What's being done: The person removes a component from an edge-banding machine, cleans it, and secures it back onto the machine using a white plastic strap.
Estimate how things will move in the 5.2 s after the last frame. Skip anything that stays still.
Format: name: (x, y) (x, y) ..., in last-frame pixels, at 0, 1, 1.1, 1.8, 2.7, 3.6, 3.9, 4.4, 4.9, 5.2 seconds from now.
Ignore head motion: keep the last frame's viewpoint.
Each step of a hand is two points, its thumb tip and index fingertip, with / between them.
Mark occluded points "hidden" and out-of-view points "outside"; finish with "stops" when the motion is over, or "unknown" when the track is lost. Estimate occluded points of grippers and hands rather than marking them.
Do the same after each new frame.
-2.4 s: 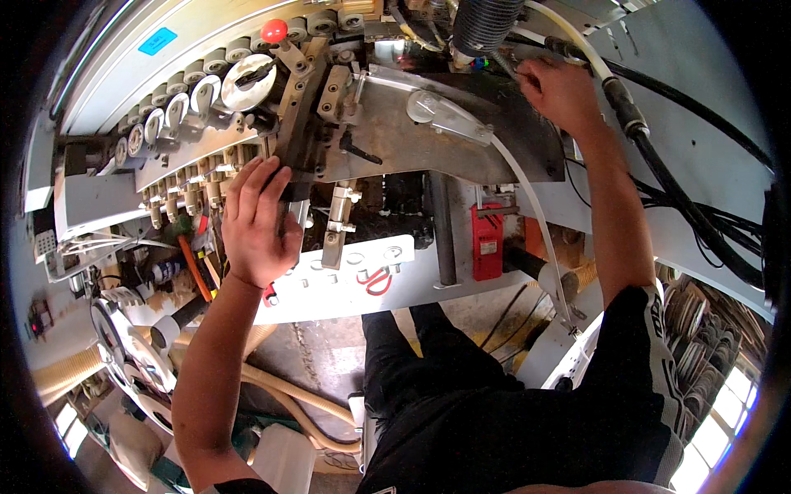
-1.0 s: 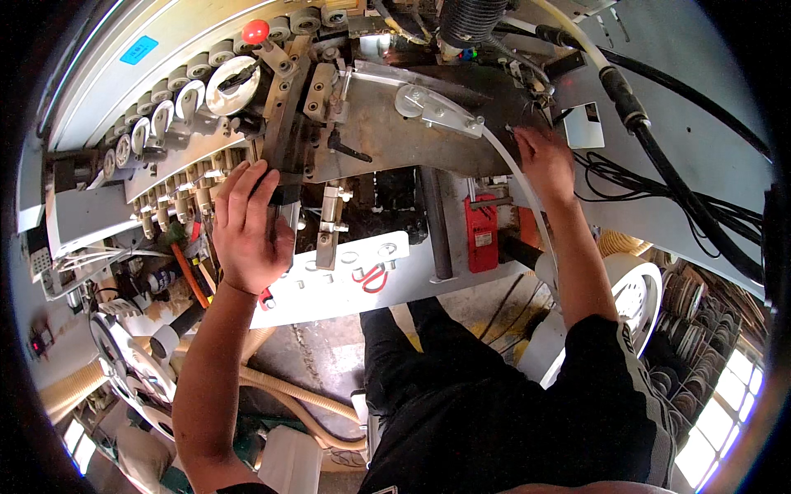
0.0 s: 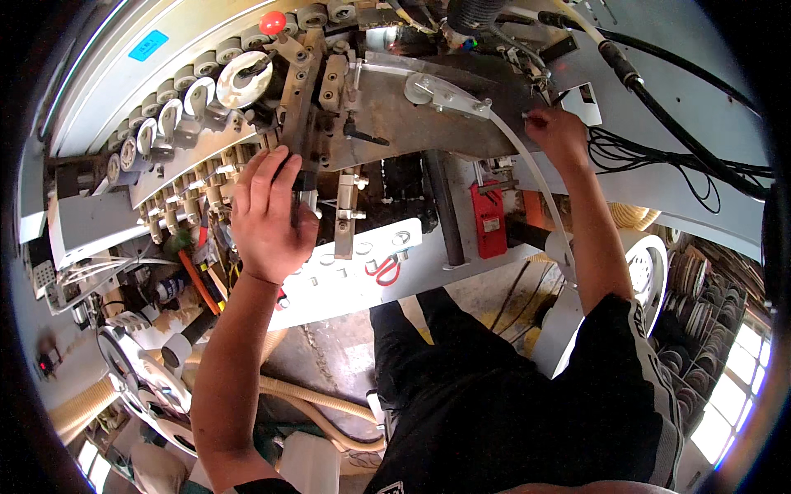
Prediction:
black metal glue tray with handle: (402, 182) (402, 182) (402, 182) (402, 182) (402, 173) (244, 263) (219, 171) (253, 145) stops
small black clamp component with levers: hidden hidden (439, 223) (461, 222) (482, 289) hidden hidden hidden hidden hidden
left hand: (293, 205)/(296, 158) (304, 198)/(302, 157) (303, 202)/(300, 163) (422, 236)/(418, 222) (411, 205)/(410, 205) (294, 327)/(291, 326) (251, 243)/(257, 255) (279, 227)/(280, 236) (274, 221)/(278, 238) (275, 221)/(278, 239)
right hand: (534, 121)/(534, 114) (431, 223)/(443, 222) (432, 216)/(441, 215) (466, 233)/(475, 230) (498, 298)/(502, 291) (526, 20)/(526, 19) (493, 25)/(485, 13) (479, 8)/outside (498, 18)/(503, 11) (520, 29)/(526, 22)

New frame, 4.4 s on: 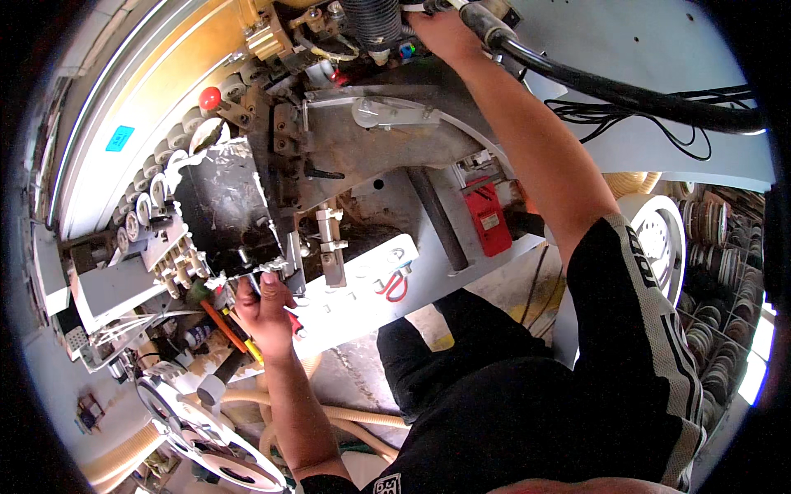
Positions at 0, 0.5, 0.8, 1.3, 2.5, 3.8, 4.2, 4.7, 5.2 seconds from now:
black metal glue tray with handle: (226, 207) (221, 206) (222, 206) (227, 208) (225, 207) (243, 211) (308, 348) (266, 369) (267, 382)
small black clamp component with levers: hidden hidden hidden (423, 11) hidden (475, 186) hidden hidden hidden
left hand: (265, 272)/(270, 279) (260, 268)/(268, 281) (260, 267)/(269, 282) (262, 270)/(270, 284) (262, 265)/(272, 279) (284, 274)/(292, 288) (336, 393)/(333, 405) (302, 408)/(306, 408) (311, 415)/(308, 413)
right hand: (409, 11)/outside (430, 15)/(435, 6) (456, 19)/(460, 10) (428, 14)/(431, 6) outside (473, 192)/(487, 158) unknown

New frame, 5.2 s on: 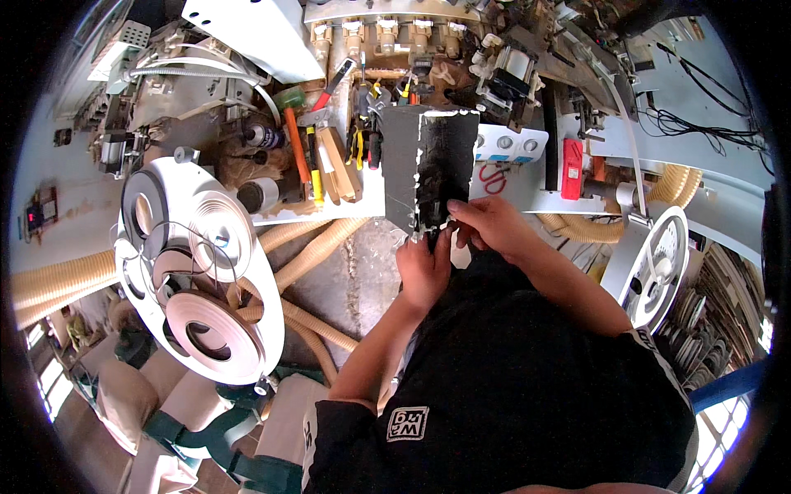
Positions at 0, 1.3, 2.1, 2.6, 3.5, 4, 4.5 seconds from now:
black metal glue tray with handle: (430, 167) (467, 182) (478, 191) (472, 192) (474, 209) (483, 208) (490, 209)
left hand: (446, 232)/(439, 232) (463, 242)/(453, 233) (466, 248)/(457, 245) (460, 248)/(451, 245) (463, 260)/(450, 253) (475, 260)/(460, 257) (474, 263)/(458, 260)
right hand: (451, 205)/(453, 232) (438, 232)/(458, 220) (461, 216)/(475, 215) (461, 238)/(472, 233) (467, 197)/(475, 212) (487, 189)/(491, 210) (478, 214)/(485, 228)

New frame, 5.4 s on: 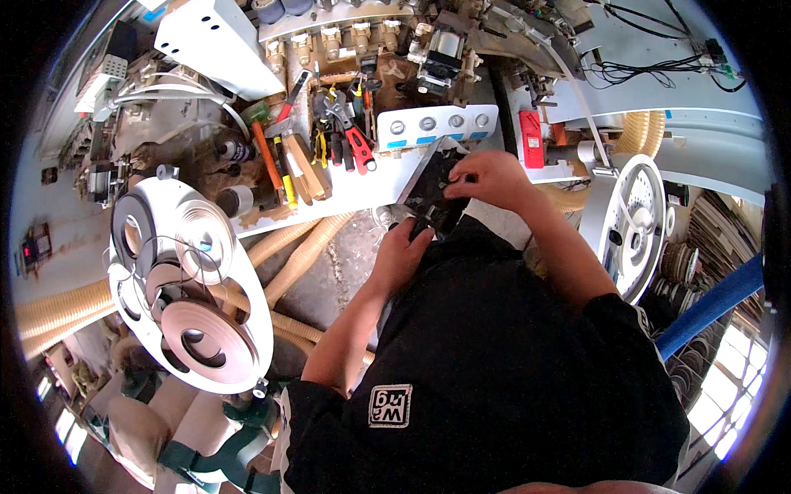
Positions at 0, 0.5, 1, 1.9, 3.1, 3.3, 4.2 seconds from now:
black metal glue tray with handle: (435, 185) (435, 182) (432, 177) (447, 186) (449, 195) stops
right hand: (452, 197)/(459, 182) (458, 217)/(458, 212) (460, 154)/(464, 150) (469, 166)/(486, 168) (482, 174)/(494, 176) (479, 178)/(490, 179) (477, 180)/(486, 181)

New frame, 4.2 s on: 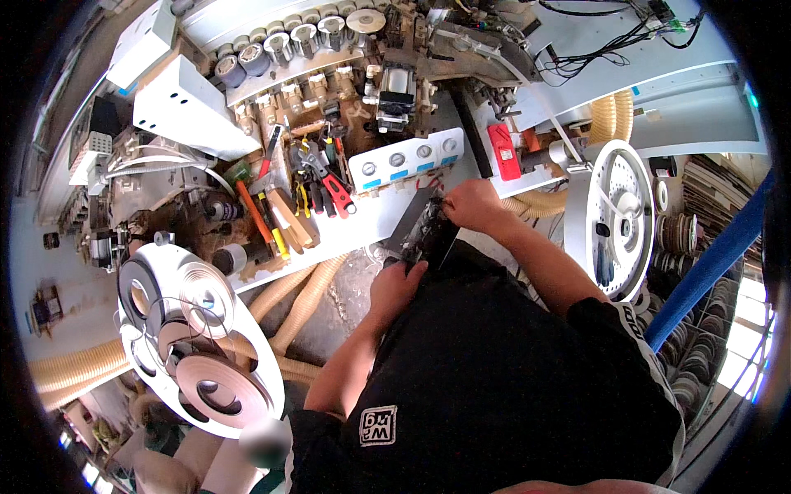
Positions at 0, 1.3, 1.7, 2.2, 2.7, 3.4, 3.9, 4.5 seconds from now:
black metal glue tray with handle: (423, 230) (431, 219) (378, 203) outside (426, 81) (439, 121) hidden hidden
left hand: (423, 262)/(407, 277) (425, 253)/(419, 269) (366, 231)/(371, 253) outside (410, 128)/(397, 135) (420, 95)/(418, 92) (414, 104)/(415, 98) (408, 98)/(407, 98)
right hand: (447, 207)/(457, 206) (440, 226)/(462, 228) (468, 200)/(479, 209) (466, 218)/(472, 223) (445, 148)/(429, 160) (460, 140)/(464, 136) (428, 102)/(432, 103) (489, 247)/(486, 252)

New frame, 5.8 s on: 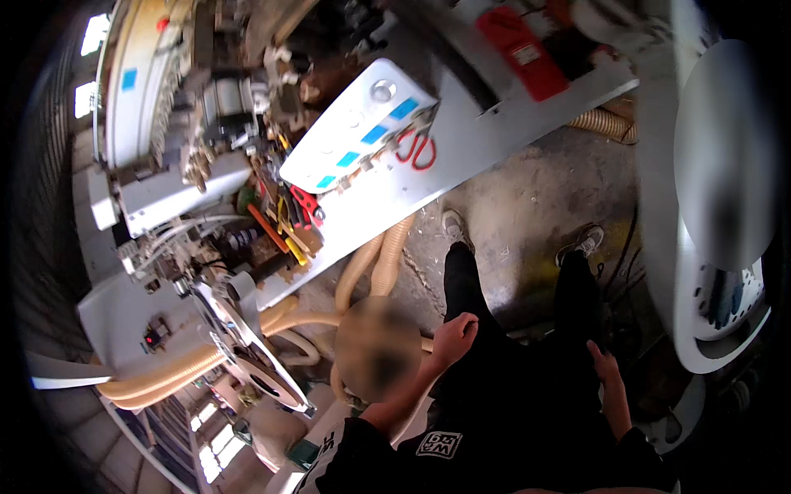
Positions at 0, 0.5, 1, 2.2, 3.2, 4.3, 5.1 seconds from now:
left hand: (477, 323)/(475, 320) (438, 310)/(438, 308) (450, 291)/(450, 286) (258, 430)/(258, 415) unknown
right hand: (588, 345)/(598, 347) (539, 347)/(562, 354) (508, 391)/(538, 356) unknown

